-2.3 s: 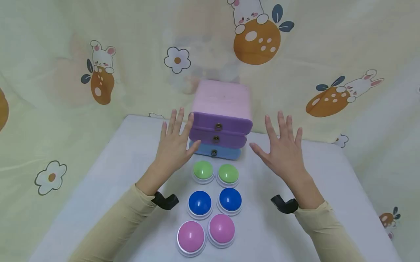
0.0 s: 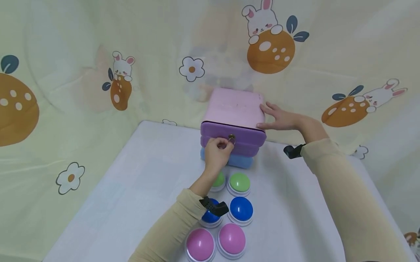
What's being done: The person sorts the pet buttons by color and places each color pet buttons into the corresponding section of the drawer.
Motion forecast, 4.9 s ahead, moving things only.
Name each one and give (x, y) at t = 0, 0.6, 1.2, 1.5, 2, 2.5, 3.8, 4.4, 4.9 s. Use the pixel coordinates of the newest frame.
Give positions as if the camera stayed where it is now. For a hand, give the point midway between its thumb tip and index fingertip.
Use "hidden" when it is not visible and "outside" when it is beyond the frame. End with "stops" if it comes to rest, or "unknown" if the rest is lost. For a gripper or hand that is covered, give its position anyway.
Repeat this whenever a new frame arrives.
purple drawer with brass ring pull: (233, 135) (233, 137) (232, 142) (231, 143) (231, 146) (231, 148) stops
left hand: (237, 145) (236, 148) (235, 154) (234, 156) (234, 160) (233, 163) (233, 163) (232, 166) (213, 170)

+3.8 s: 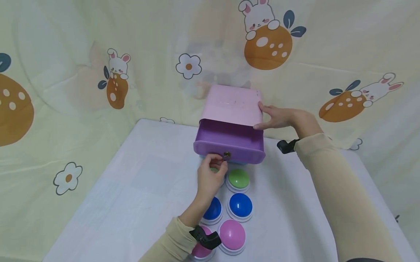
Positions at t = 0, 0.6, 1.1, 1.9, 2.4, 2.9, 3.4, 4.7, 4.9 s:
green pet button with white base: (215, 172) (215, 172) (215, 172) (215, 172) (223, 171) (228, 170) (229, 171) hidden hidden
left hand: (232, 160) (231, 163) (212, 168) (222, 173) (229, 175) (228, 179) (226, 179) (225, 174) (226, 166)

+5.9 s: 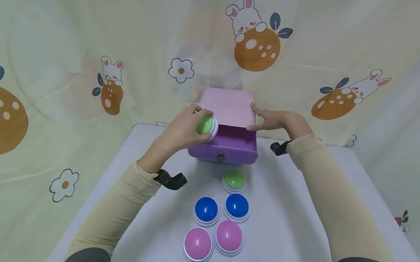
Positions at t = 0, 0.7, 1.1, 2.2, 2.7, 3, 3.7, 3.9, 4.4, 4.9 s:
green pet button with white base: (207, 127) (212, 133) (213, 136) (213, 136) (214, 134) (214, 134) (210, 131) stops
left hand: (219, 126) (223, 131) (224, 134) (220, 141) (218, 137) (216, 137) (206, 132) (208, 150) (228, 186) (239, 183)

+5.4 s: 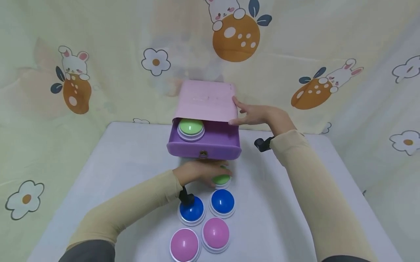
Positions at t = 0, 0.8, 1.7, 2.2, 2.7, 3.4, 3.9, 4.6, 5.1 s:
green pet button with white base: (221, 177) (221, 177) (199, 182) (207, 180) (214, 152) (218, 126) (219, 132) (223, 136) (225, 139)
left hand: (230, 181) (229, 180) (211, 185) (219, 181) (227, 153) (230, 127) (232, 131) (234, 134) (236, 140)

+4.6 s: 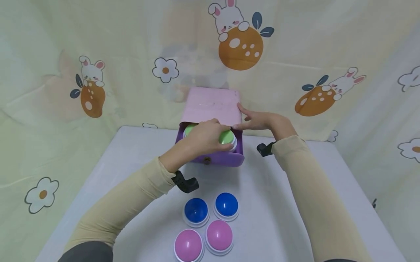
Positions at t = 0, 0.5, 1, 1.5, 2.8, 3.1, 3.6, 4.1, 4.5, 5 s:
purple drawer with brass ring pull: (212, 156) (212, 156) (212, 156) (212, 156) (212, 156) (208, 154) (208, 154) (208, 151) (209, 146) (211, 141)
green pet button with white base: (227, 140) (229, 142) (227, 141) (225, 140) (220, 133) stops
left hand: (238, 138) (239, 143) (236, 145) (234, 144) (183, 148) (186, 151) (187, 150) (188, 146) (189, 141) (191, 137)

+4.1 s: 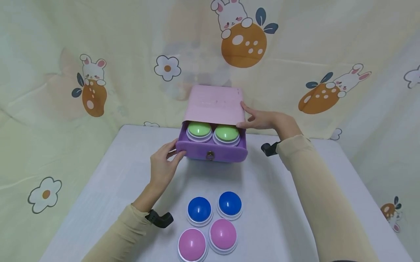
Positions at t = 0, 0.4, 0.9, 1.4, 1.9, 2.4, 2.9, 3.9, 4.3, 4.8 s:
purple drawer with brass ring pull: (212, 150) (213, 145) (214, 140) (212, 138) (213, 135) (214, 133) (213, 131) stops
left hand: (191, 145) (192, 140) (193, 136) (193, 134) (193, 132) (193, 131) (193, 130) (198, 142) (212, 149) (219, 148)

